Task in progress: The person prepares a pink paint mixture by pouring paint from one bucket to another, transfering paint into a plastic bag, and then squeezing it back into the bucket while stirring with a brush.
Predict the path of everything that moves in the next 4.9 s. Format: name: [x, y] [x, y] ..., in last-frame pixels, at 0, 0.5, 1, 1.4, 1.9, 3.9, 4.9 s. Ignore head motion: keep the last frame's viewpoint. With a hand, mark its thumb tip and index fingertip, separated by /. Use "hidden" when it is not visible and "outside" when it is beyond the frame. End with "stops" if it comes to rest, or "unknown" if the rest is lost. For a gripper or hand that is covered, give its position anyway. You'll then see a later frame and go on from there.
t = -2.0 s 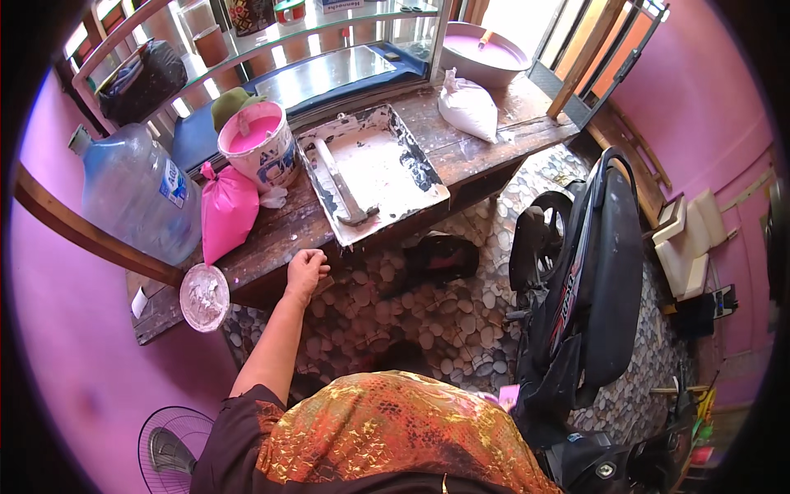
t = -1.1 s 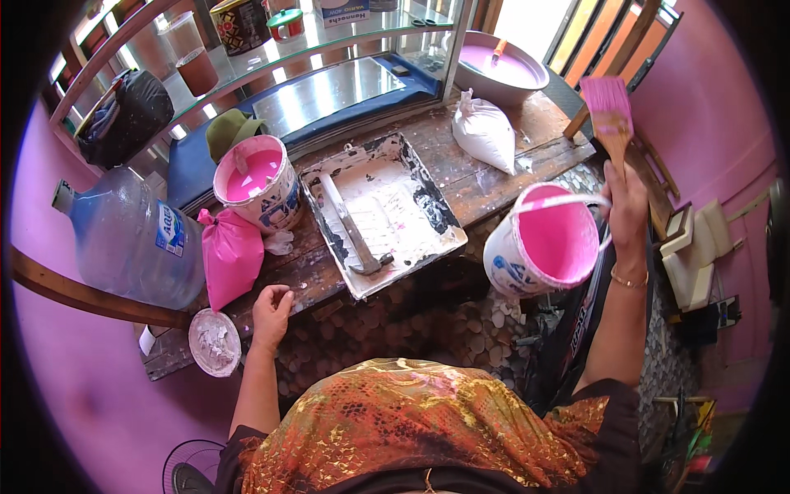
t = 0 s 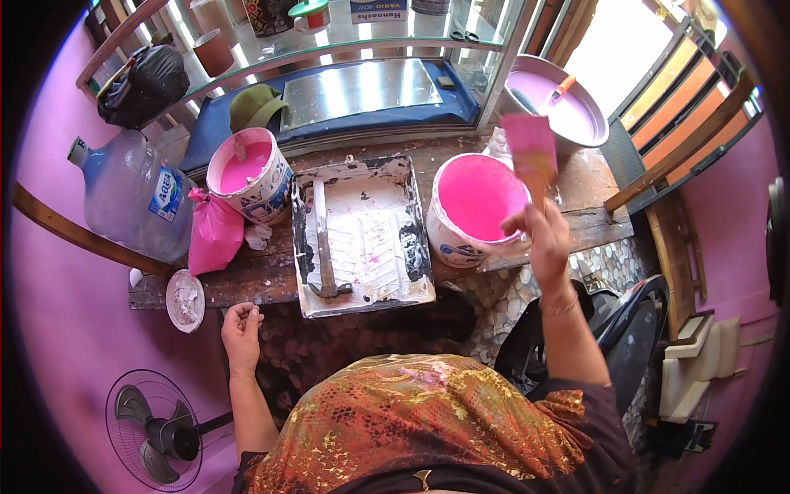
wooden paintbrush with pink bristles: [533, 161] [560, 214] [519, 216] [519, 211] [467, 205] [273, 129] [264, 131]
left hand: [254, 310]/[252, 307] [255, 298]/[253, 297] [254, 306]/[251, 306] [261, 310]/[257, 308] [249, 316]/[246, 314] [222, 363]/[220, 361] [228, 359]/[226, 357]
right hand: [533, 204]/[519, 212] [542, 245]/[533, 249] [526, 252]/[529, 249] [540, 242]/[527, 253] [509, 234]/[489, 253] [292, 132]/[305, 128] [228, 204]/[236, 205]

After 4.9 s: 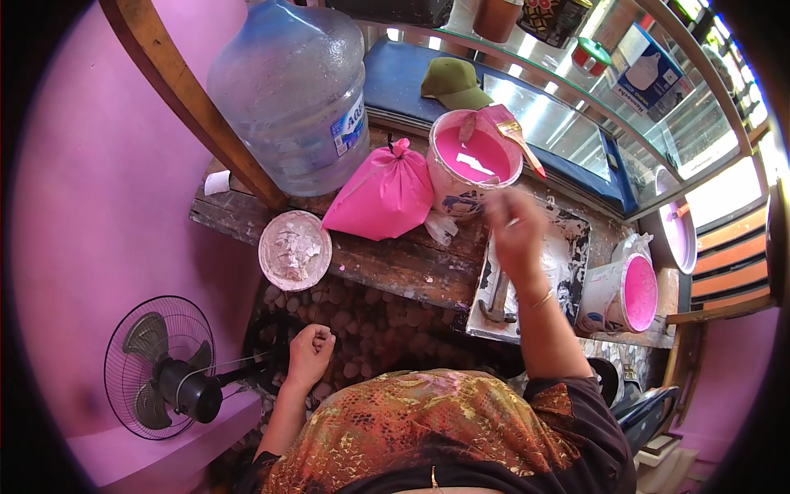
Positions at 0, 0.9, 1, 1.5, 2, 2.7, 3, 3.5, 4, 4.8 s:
plastic bag of pink paint: [383, 195] [383, 195] [383, 195] [383, 195] [383, 195] [397, 196] [396, 199] [395, 204] [389, 200] [398, 226]
paint-crusted black and white roller tray: [533, 272] [533, 272] [533, 272] [533, 272] [533, 272] [533, 272] [533, 272] [533, 272] [527, 277] [514, 300]
paint-stained hammer: [500, 290] [500, 290] [500, 290] [500, 290] [500, 290] [500, 290] [500, 290] [500, 290] [499, 274] [484, 305]
black tie strip: hidden hidden hidden hidden hidden [385, 145] [384, 148] [388, 167] hidden hidden
left hand: [332, 337]/[328, 333] [394, 324]/[390, 318] [403, 320]/[399, 314] [420, 292]/[415, 287] [388, 189]/[379, 175] [401, 155]/[385, 143] [402, 158]/[389, 151] [397, 168]/[389, 158] [403, 167]/[389, 164] [382, 198]/[378, 198]
right hand: [492, 200]/[492, 203] [574, 368]/[574, 372] [590, 363]/[591, 367] [676, 330]/[675, 330] [665, 291]/[663, 289] [523, 313]/[528, 311] [519, 318]/[523, 316] [567, 326]/[575, 325] [531, 344]/[519, 339] [516, 374]/[509, 363]

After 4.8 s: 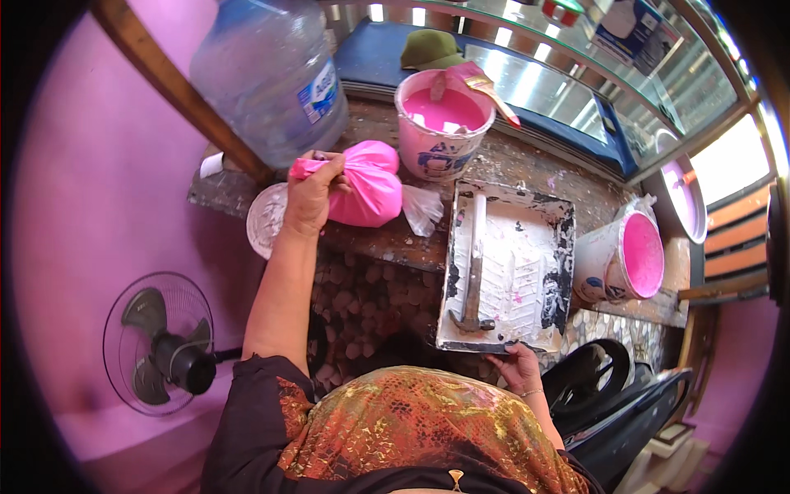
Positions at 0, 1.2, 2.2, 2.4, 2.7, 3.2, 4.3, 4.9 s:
plastic bag of pink paint: [364, 185] [328, 351] [313, 359] [311, 361] [316, 364] [321, 371] [330, 367] [380, 359]
paint-crusted black and white roller tray: [507, 268] [497, 309] [407, 324] [394, 300] [366, 290] [348, 289] [336, 283] [336, 283]
paint-stained hammer: [474, 274] [465, 328] [391, 348] [376, 320] [350, 305] [333, 301] [325, 292] [325, 292]
black tie strip: hidden hidden hidden hidden [298, 387] [306, 397] [321, 392] [345, 382]
left hand: [341, 156]/[339, 157] [299, 359]/[297, 360] [299, 376]/[296, 378] [302, 380]/[299, 382] [306, 384]/[302, 386] [313, 393]/[309, 395] [328, 387]/[324, 390] [367, 380]/[357, 382]
right hand: [510, 347]/[503, 336] [523, 372]/[518, 369] [462, 351]/[459, 345] [441, 326]/[438, 320] [403, 318]/[400, 314] [379, 321]/[375, 317] [394, 345]/[394, 351] [393, 339]/[374, 350]

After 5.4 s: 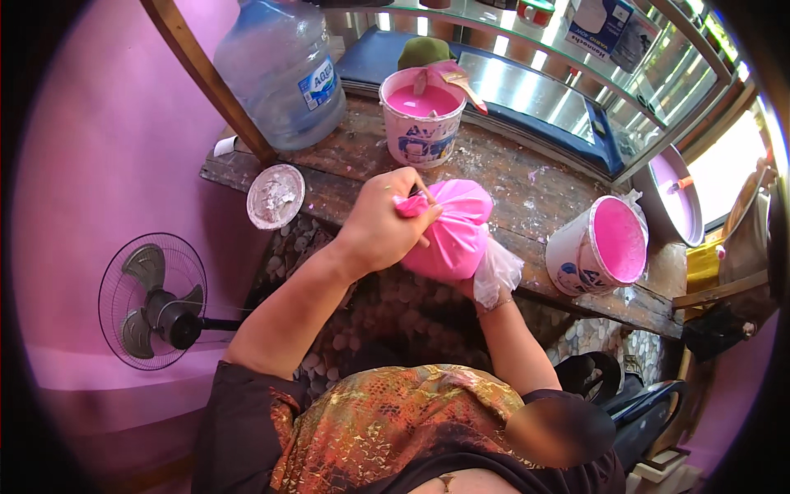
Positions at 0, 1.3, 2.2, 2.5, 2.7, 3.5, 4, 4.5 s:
plastic bag of pink paint: [447, 230] [462, 199] [466, 202] [465, 199] [466, 201] [463, 203] [465, 202] [466, 197]
black tie strip: [418, 195] [479, 203] [490, 205] [504, 181] [510, 177] [483, 197] stops
left hand: [436, 209]/[423, 208] [478, 220]/[477, 209] [479, 227]/[476, 225] [479, 221]/[475, 219] [476, 224]/[474, 224] [474, 224]/[468, 223] [478, 219]/[468, 221] [473, 216]/[469, 214]
right hand: [470, 217]/[439, 213] [489, 213]/[483, 202] [501, 193]/[497, 197] [533, 162]/[530, 164] [546, 144]/[541, 145] [494, 197]/[489, 193] [505, 188]/[504, 176] [494, 213]/[489, 192]

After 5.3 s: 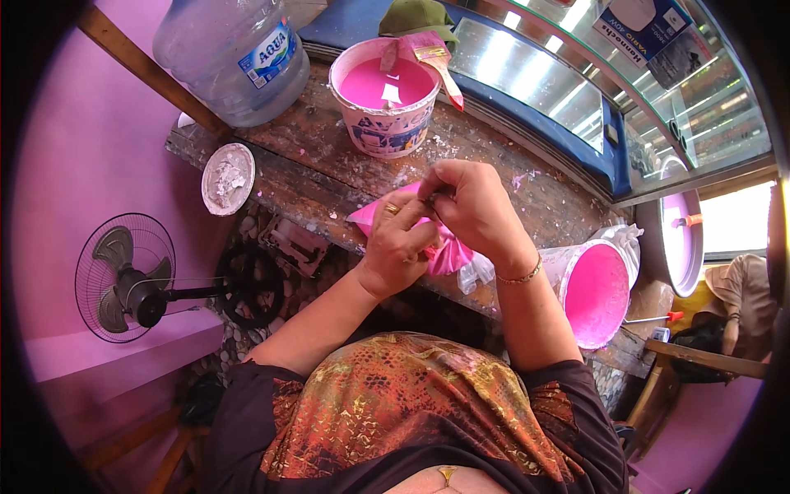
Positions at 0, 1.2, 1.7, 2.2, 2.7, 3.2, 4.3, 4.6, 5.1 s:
plastic bag of pink paint: [422, 232] [439, 220] [439, 220] [424, 222] [408, 232] [409, 236] [420, 237] [419, 236] [419, 226]
black tie strip: [432, 204] [497, 212] [549, 249] [520, 195] [472, 166] stops
left hand: [434, 238]/[433, 239] [436, 204]/[425, 201] [435, 207]/[426, 204] [395, 208]/[379, 207] [393, 214]/[381, 210] [397, 221]/[393, 215] [407, 233]/[394, 229] [412, 231]/[399, 225] [416, 221]/[400, 218]
right hand: [441, 196]/[429, 186] [521, 237]/[522, 239] [635, 236]/[636, 225] [525, 197]/[528, 185] [414, 226]/[414, 203] [417, 232]/[423, 225] [435, 250]/[444, 219] [436, 246]/[438, 217] [396, 270]/[452, 203]

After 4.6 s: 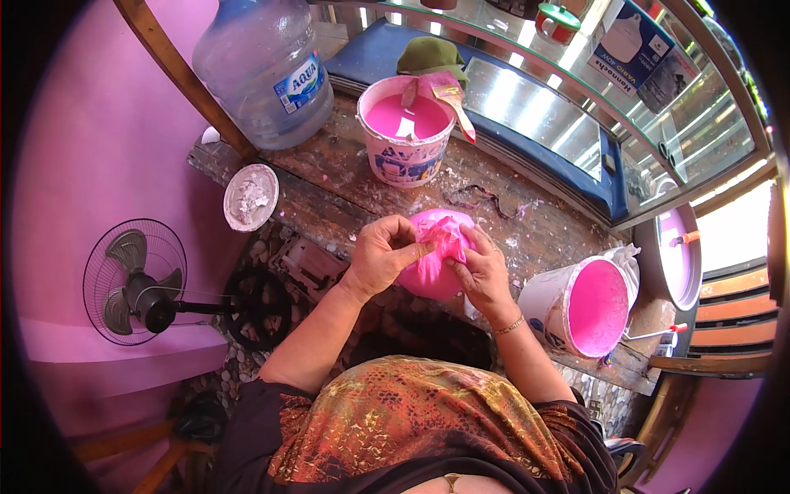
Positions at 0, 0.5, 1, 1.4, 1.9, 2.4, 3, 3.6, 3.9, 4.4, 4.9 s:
plastic bag of pink paint: [434, 254] [434, 245] [438, 240] [434, 247] [424, 261] [476, 320] [560, 420] [574, 443] [580, 438] stops
left hand: [429, 248]/[418, 242] [433, 239]/[420, 236] [467, 247]/[456, 241] [454, 250]/[450, 241] [430, 244]/[435, 215] [446, 313]/[523, 277] [562, 420]/[585, 409] [589, 444]/[594, 452] [594, 438]/[599, 444] [586, 440]/[589, 444] [586, 441]/[589, 443]
right hand: [449, 265]/[451, 239] [412, 286]/[463, 226] [459, 243]/[467, 243] [448, 242]/[456, 247] [434, 248]/[443, 262] [528, 310]/[526, 307] [626, 359]/[618, 367] [602, 374]/[594, 379] [599, 373]/[595, 373] stops

